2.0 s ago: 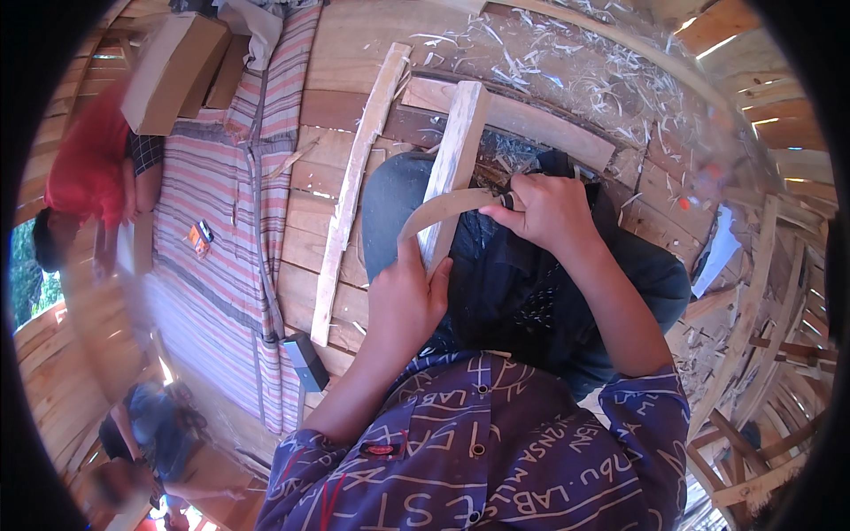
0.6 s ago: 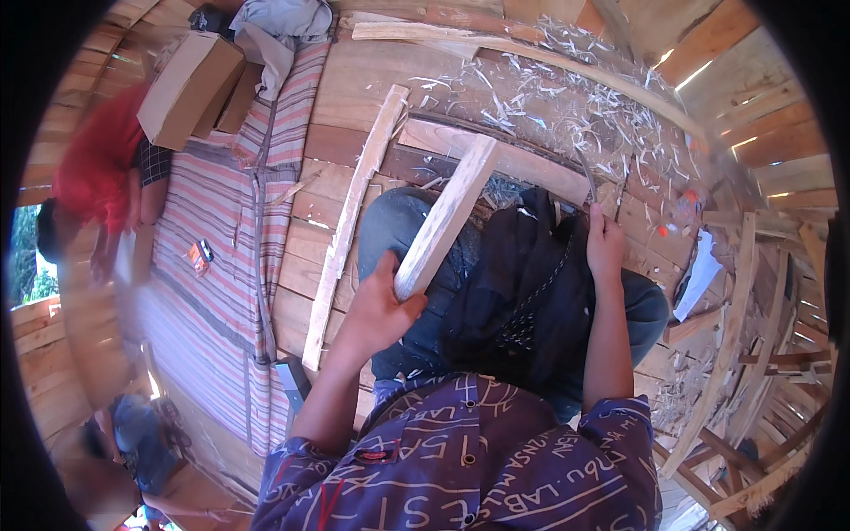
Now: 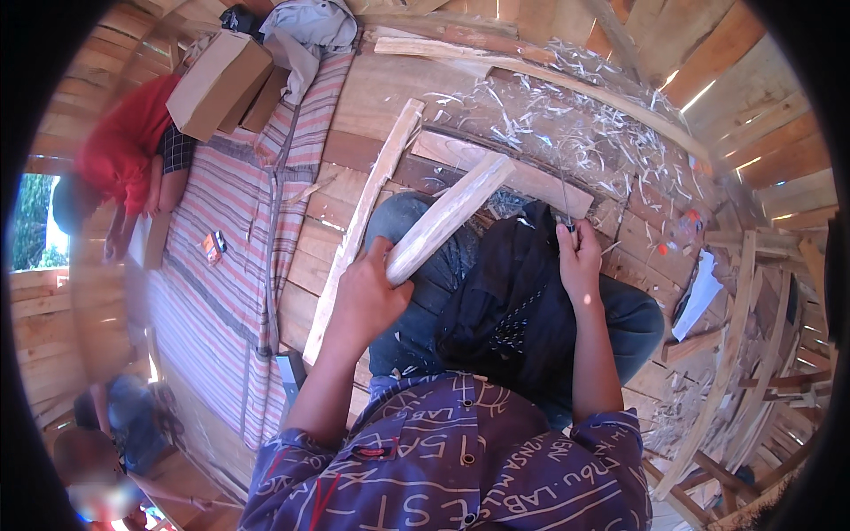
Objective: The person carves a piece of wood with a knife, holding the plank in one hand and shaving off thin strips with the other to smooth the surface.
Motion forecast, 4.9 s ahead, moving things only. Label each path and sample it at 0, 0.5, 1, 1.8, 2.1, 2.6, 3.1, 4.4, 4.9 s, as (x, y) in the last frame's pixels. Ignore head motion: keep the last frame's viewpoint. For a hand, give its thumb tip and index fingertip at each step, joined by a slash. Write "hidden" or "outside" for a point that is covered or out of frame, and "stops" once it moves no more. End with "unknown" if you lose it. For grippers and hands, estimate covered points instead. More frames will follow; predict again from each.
short thick wooden plank: (449, 219) (446, 219) (455, 220) (457, 216) (455, 218) (452, 213) (448, 209) (435, 223) (435, 251)
curved carving knife: (568, 212) (498, 192) (466, 219) (443, 260) (607, 178) (448, 246) (646, 188) (577, 252) (581, 259)
left hand: (402, 280)/(389, 253) (396, 281)/(388, 265) (407, 287)/(390, 264) (433, 281)/(401, 262) (432, 284)/(395, 266) (434, 274)/(400, 251) (436, 269)/(402, 265) (518, 304)/(525, 260) (530, 328)/(532, 255)
right hand: (561, 226)/(563, 227) (501, 227)/(498, 241) (482, 245)/(490, 257) (454, 275)/(479, 273) (596, 185)/(602, 201) (459, 259)/(490, 269) (642, 188)/(646, 211) (521, 303)/(545, 291) (542, 304)/(554, 291)

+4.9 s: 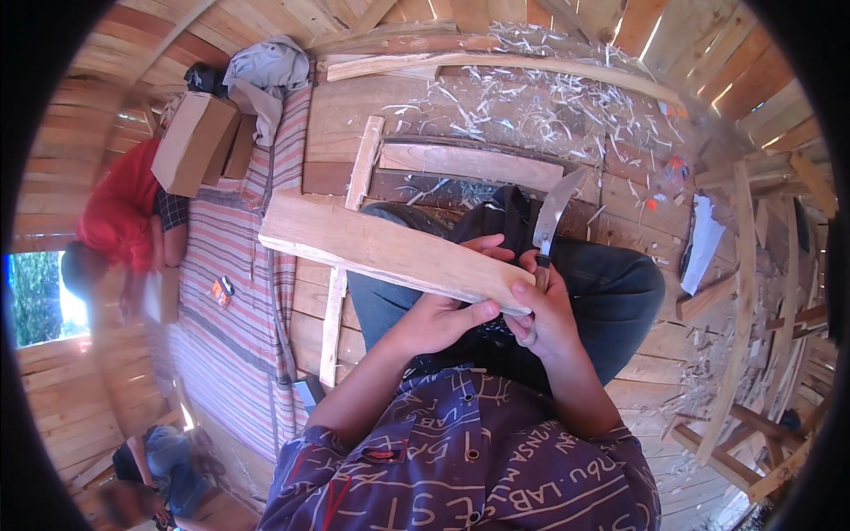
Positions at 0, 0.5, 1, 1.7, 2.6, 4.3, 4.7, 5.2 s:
short thick wooden plank: (396, 252) (433, 256) (438, 252) (396, 219) (402, 221) (405, 218) (410, 221) (408, 213)
curved carving knife: (546, 230) (589, 204) (575, 187) (400, 258) (435, 167) (534, 152) (552, 115) (405, 263)
left hand: (500, 308)/(495, 237) (284, 255)/(282, 218) (371, 303)/(361, 273) (402, 290)/(386, 266) (404, 296)/(386, 272) (405, 293)/(389, 266) (401, 299)/(386, 267) (406, 294)/(399, 273)
right hand: (513, 283)/(528, 268) (541, 268)/(568, 246) (540, 216)/(551, 217) (417, 259)/(449, 258) (444, 176)/(478, 180) (537, 179)/(545, 177) (542, 116)/(551, 136) (422, 282)/(450, 286)

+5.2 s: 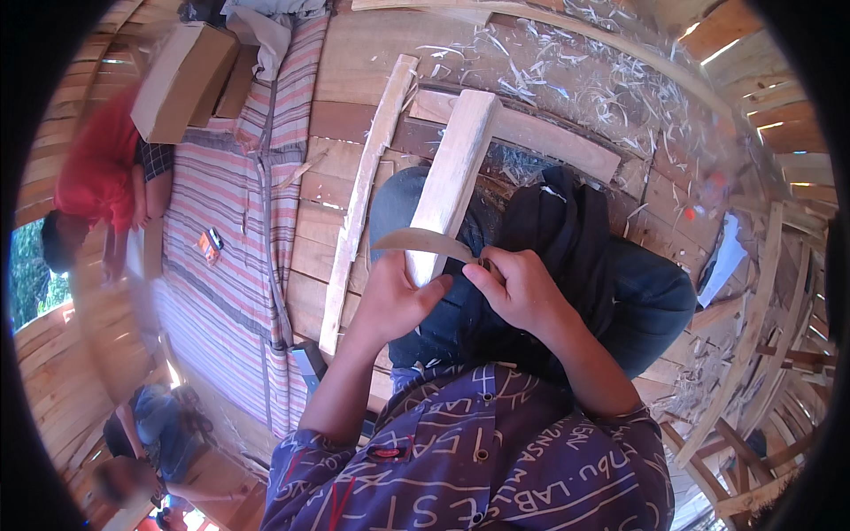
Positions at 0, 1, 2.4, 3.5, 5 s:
short thick wooden plank: (452, 183) (443, 184) (426, 189) (456, 223) (476, 254)
curved carving knife: (445, 246) (482, 137) (556, 210) (512, 187) (518, 320)
left hand: (442, 283)/(433, 254) (442, 280)/(418, 248) (466, 268)/(484, 244) (410, 271)/(416, 254) (453, 343)/(464, 298)
right hand: (466, 273)/(493, 277) (512, 139)/(546, 151) (487, 301)/(526, 267) (524, 225)/(547, 240) (526, 366)/(523, 357)

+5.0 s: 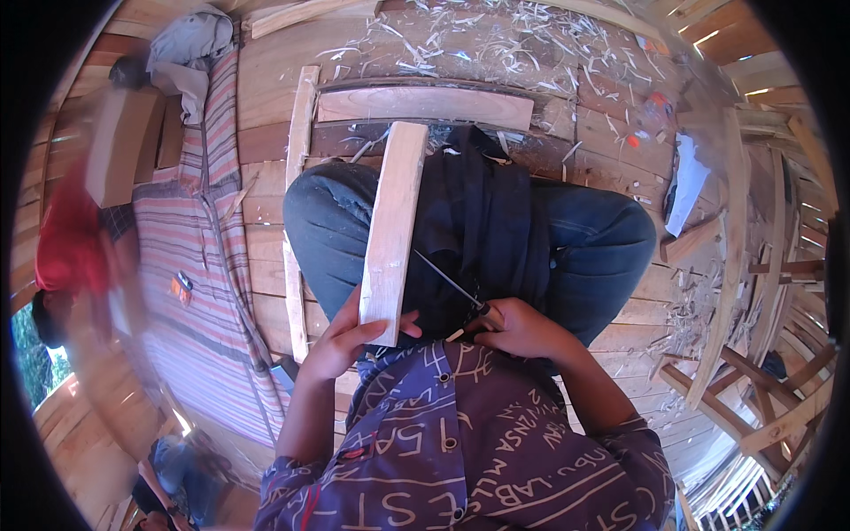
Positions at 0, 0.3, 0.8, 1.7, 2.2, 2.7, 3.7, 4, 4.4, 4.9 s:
short thick wooden plank: (392, 232) (392, 248) (329, 203) (348, 196) (352, 190) (359, 192) (375, 197) (354, 204) (351, 213) (336, 208)
curved carving knife: (462, 291) (484, 276) (457, 163) (358, 196) (370, 120) (373, 85) (497, 82) (353, 178) (453, 87) (587, 127)
left hand: (384, 325)/(394, 279) (382, 339)/(391, 293) (331, 296)/(345, 260) (364, 275)/(360, 259) (370, 266)/(359, 258) (374, 275)/(358, 258) (384, 280)/(372, 273) (365, 284)/(357, 269) (344, 292)/(334, 276) (338, 296)/(337, 285)
right hand: (481, 335)/(477, 327) (491, 318)/(496, 313) (454, 212)/(468, 233) (382, 204)/(425, 195) (389, 137)/(434, 130) (401, 95)/(448, 99) (501, 82)/(533, 101) (392, 195)/(415, 171) (475, 120)/(464, 130) (576, 155)/(569, 166)

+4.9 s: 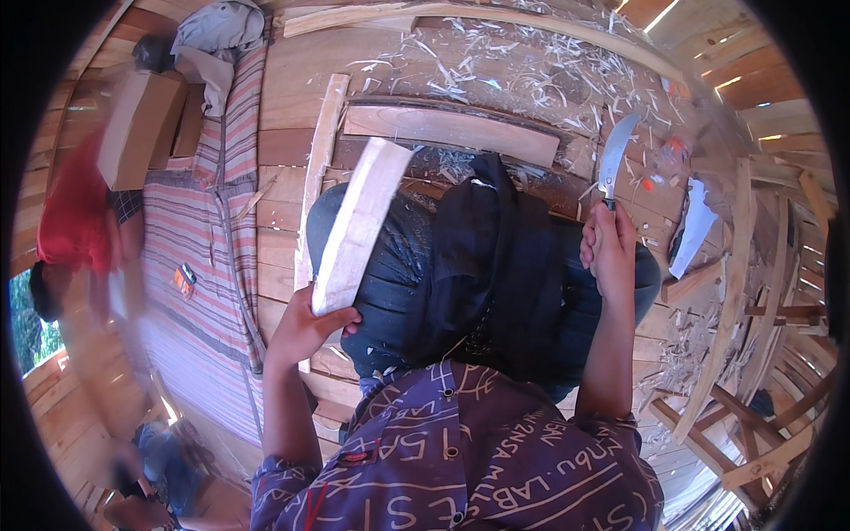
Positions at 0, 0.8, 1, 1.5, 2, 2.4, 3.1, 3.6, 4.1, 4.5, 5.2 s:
short thick wooden plank: (359, 226) (367, 221) (373, 222) (385, 217) (385, 215) (384, 215) stops
curved carving knife: (610, 175) (446, 173) (470, 158) (431, 186) (435, 167) (389, 220) (419, 174) (381, 255) (397, 217) (414, 197) (390, 210)
left hand: (353, 313)/(352, 302) (339, 297)/(337, 273) (341, 297)/(337, 278) (344, 292)/(336, 283) (345, 290)/(333, 281) (348, 290)/(337, 281) (350, 287)/(339, 275) stops
right hand: (596, 201)/(588, 210) (456, 215)/(470, 207) (475, 204)/(488, 200) (465, 227)/(475, 214) (454, 222)/(457, 211) (443, 238)/(445, 229) (454, 218)/(455, 207) (432, 260)/(435, 253) (441, 248)/(442, 238) (457, 223)/(454, 204) (437, 239)/(430, 221)

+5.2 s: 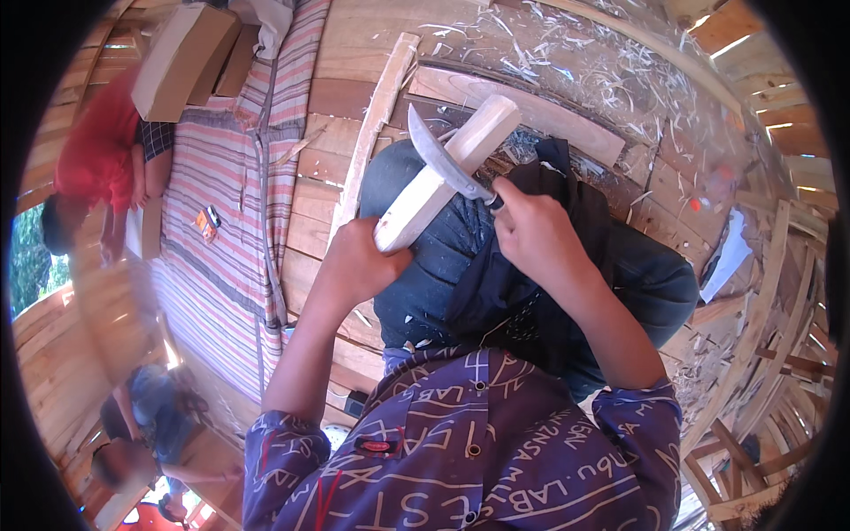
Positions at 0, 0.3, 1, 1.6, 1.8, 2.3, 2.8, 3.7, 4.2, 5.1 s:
short thick wooden plank: (446, 174) (449, 172) (444, 171) (435, 170) (436, 170) (437, 170) (430, 167) (429, 168) (434, 187) (431, 187)
curved carving knife: (456, 177) (442, 203) (430, 206) (459, 174) (449, 193) (430, 219) (511, 172) (428, 197) (660, 96) (599, 57)
left hand: (403, 251)/(390, 238) (404, 249)/(392, 237) (405, 251)/(391, 240) (403, 250)/(389, 237) (401, 250)/(387, 236) (405, 250)/(390, 235) (403, 255)/(394, 247) (417, 260)/(417, 238) (414, 278)/(410, 242) (426, 280)/(417, 240)
right hand: (500, 215)/(495, 195) (495, 223)/(491, 208) (487, 218)/(492, 210) (497, 214)/(503, 205) (500, 223)/(501, 212) (488, 230)/(490, 223) (502, 222)/(514, 217) (451, 211)/(487, 200) (649, 104)/(652, 114) (591, 77)/(609, 110)

